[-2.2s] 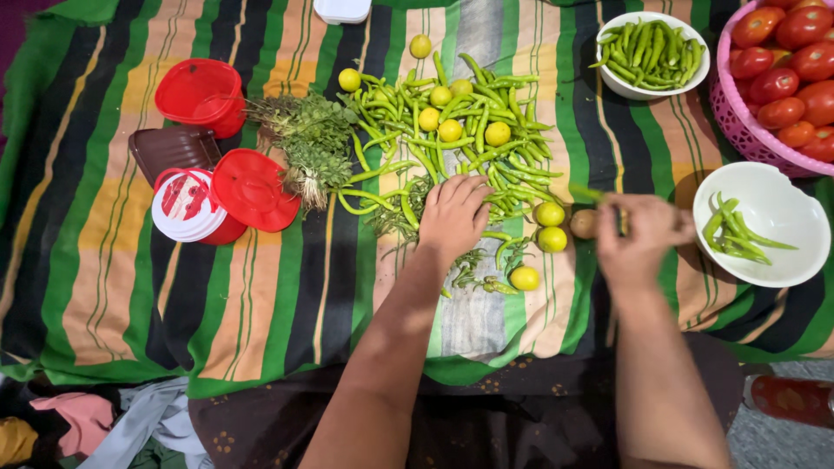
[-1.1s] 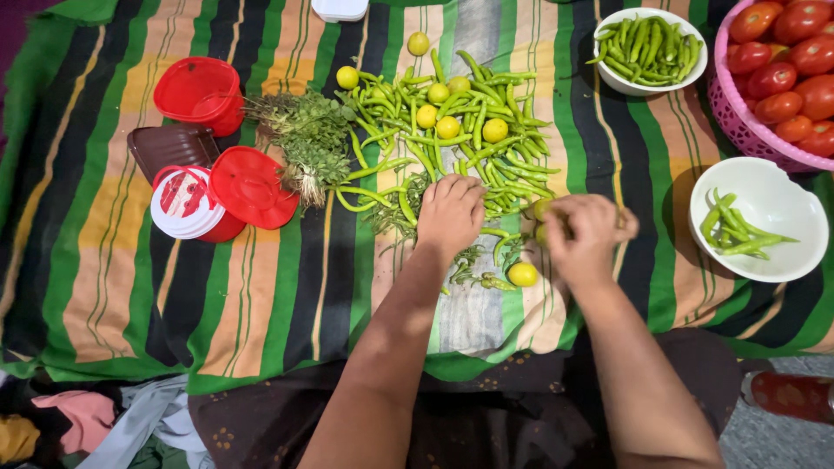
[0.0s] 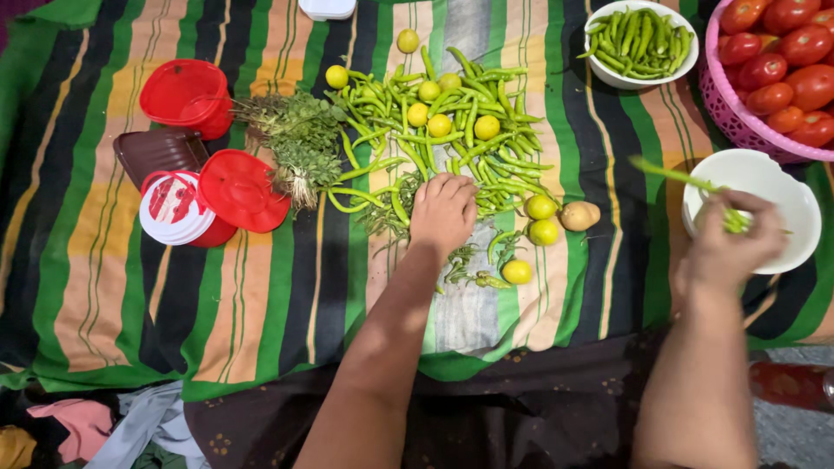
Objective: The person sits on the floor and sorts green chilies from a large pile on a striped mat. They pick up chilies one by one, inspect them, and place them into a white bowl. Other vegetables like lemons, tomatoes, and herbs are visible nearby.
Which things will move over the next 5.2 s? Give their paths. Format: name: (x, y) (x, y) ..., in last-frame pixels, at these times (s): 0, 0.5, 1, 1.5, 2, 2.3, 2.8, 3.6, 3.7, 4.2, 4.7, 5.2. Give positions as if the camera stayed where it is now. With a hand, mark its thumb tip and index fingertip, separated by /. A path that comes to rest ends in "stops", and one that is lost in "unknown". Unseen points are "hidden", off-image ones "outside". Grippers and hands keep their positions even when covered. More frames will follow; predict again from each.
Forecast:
long green chili: (675, 176) (763, 206) hidden hidden hidden hidden hidden hidden hidden hidden hidden hidden
green chili: hidden hidden hidden hidden (498, 211) (561, 179) (762, 182) (753, 230) (753, 230) (753, 230) hidden hidden
green chili: hidden hidden hidden hidden hidden hidden hidden hidden hidden (496, 215) (693, 164) hidden
left hand: (471, 200)/(474, 188) (471, 200)/(474, 189) (469, 201)/(472, 189) (469, 200)/(471, 190) (468, 201)/(471, 190) (470, 201)/(472, 190) (470, 201)/(472, 190) (470, 201)/(473, 190) (473, 203)/(475, 192) (485, 216)/(485, 203) (470, 212)/(477, 191) (470, 211)/(467, 195)
right hand: (713, 212)/(724, 206) (792, 227)/(809, 216) (586, 200)/(591, 193) (516, 217)/(519, 195) (526, 210)/(525, 203) (600, 184)/(604, 179) (776, 210)/(785, 201) (548, 211)/(554, 202) (527, 219)/(533, 202) (511, 223)/(507, 214) (712, 206)/(718, 196) (715, 216)/(742, 204)

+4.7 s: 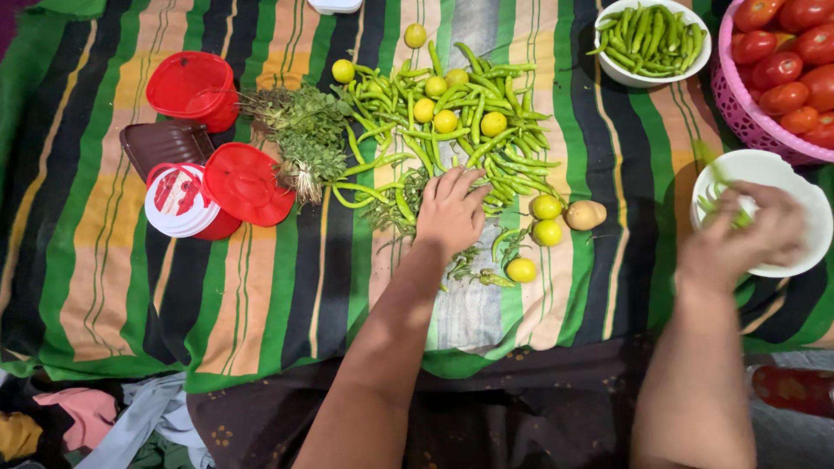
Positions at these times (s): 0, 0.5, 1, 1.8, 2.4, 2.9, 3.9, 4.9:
green chili: hidden hidden (506, 205) (651, 166) hidden hidden hidden hidden
left hand: (477, 208)/(485, 187) (478, 207)/(475, 191) (485, 210)/(492, 194) (476, 204)/(479, 184) (485, 204)/(482, 192) (484, 205)/(483, 192) (476, 217)/(482, 206) (480, 219)/(483, 206)
right hand: (727, 205)/(733, 196) (729, 215)/(757, 204) (522, 229)/(533, 203) (669, 198)/(674, 191) (678, 204)/(698, 192) (506, 219)/(514, 201) (691, 206)/(710, 193) (499, 225)/(501, 217)

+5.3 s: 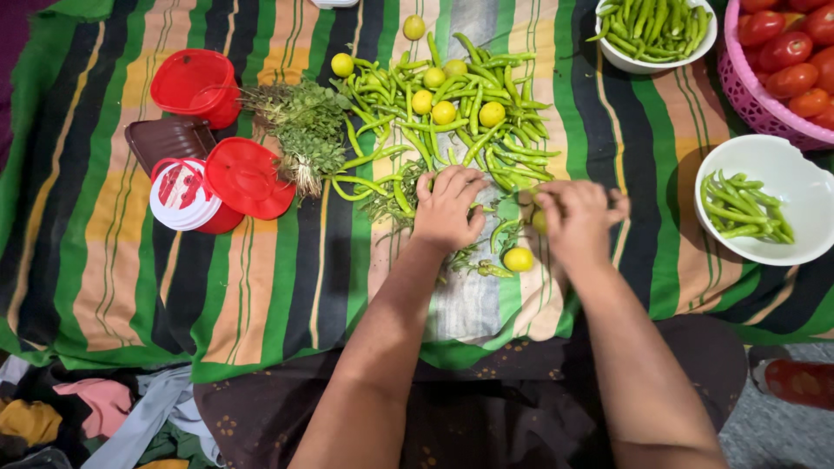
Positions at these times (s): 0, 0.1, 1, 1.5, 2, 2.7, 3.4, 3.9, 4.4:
green chili: (525, 193) (564, 179) hidden hidden hidden hidden hidden hidden hidden
green chili: hidden hidden hidden (525, 212) (763, 177) hidden hidden hidden hidden
green chili: hidden hidden (499, 237) hidden hidden (517, 223) hidden hidden hidden
green chili: hidden hidden hidden hidden hidden hidden (438, 272) (438, 273) (467, 236)
left hand: (480, 212)/(485, 184) (479, 213)/(485, 191) (496, 207)/(504, 197) (503, 222)/(504, 205) (501, 250)/(487, 244) (507, 234)/(501, 229) (431, 219)/(423, 208) (445, 253)/(429, 249) (456, 219)/(451, 219)
right hand: (544, 197)/(547, 192) (586, 186)/(592, 181) (601, 207)/(616, 196) (547, 217)/(549, 214) (772, 202)/(782, 192) (532, 232)/(530, 218) (761, 203)/(785, 188) (601, 202)/(602, 198) (518, 241)/(527, 222)

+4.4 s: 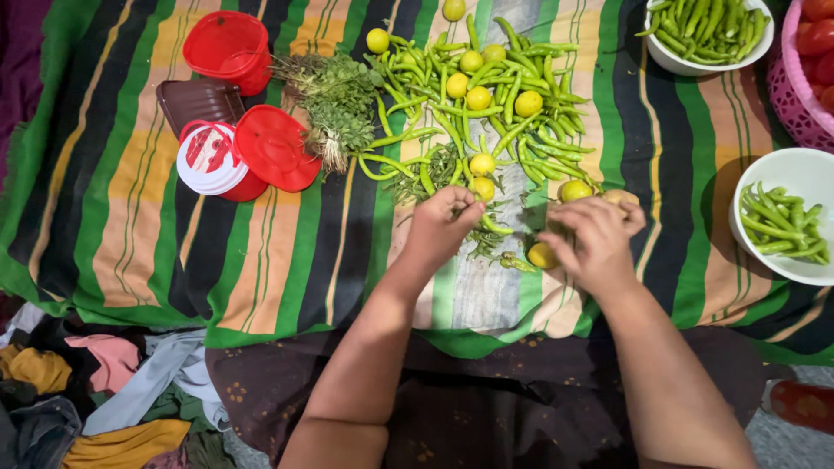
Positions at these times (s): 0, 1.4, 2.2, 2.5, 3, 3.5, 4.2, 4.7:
green chili: hidden hidden (540, 212) (693, 172) hidden hidden hidden hidden
long curved green chili: (387, 162) (387, 162) (387, 162) (387, 162) (387, 162) (387, 162) (435, 158) (451, 168)
yellow-green lemon: (576, 191) (576, 191) (576, 191) (576, 191) (576, 191) (576, 191) (596, 182) (610, 175)
yellow lemon: (577, 222) (577, 222) (577, 222) (577, 222) (577, 222) hidden hidden (635, 195)
yellow lemon: (482, 189) (482, 189) (482, 189) (482, 189) (482, 189) (482, 189) (516, 193) (516, 195)
yellow lemon: (482, 164) (482, 164) (482, 164) (482, 164) (482, 164) (482, 164) (520, 167) (523, 173)
small potato: (620, 201) (620, 201) (620, 201) (620, 201) (620, 201) (635, 195) (656, 186) (663, 178)
heap of chili stems: (450, 189) (450, 189) (450, 189) (450, 189) (450, 189) (450, 189) (505, 204) (496, 206)
left hand: (483, 208)/(477, 207) (453, 192)/(446, 183) (521, 222)/(517, 216) (485, 200)/(479, 186) (428, 184)/(429, 166) (377, 169)/(360, 149) (474, 163)/(470, 149) (419, 173)/(428, 148)
right hand: (544, 236)/(557, 217) (761, 222)/(784, 214) (557, 221)/(563, 210) (705, 211)/(713, 210) (747, 220)/(775, 205) (556, 236)/(557, 212) (563, 198)/(564, 181) (557, 212)/(574, 183)

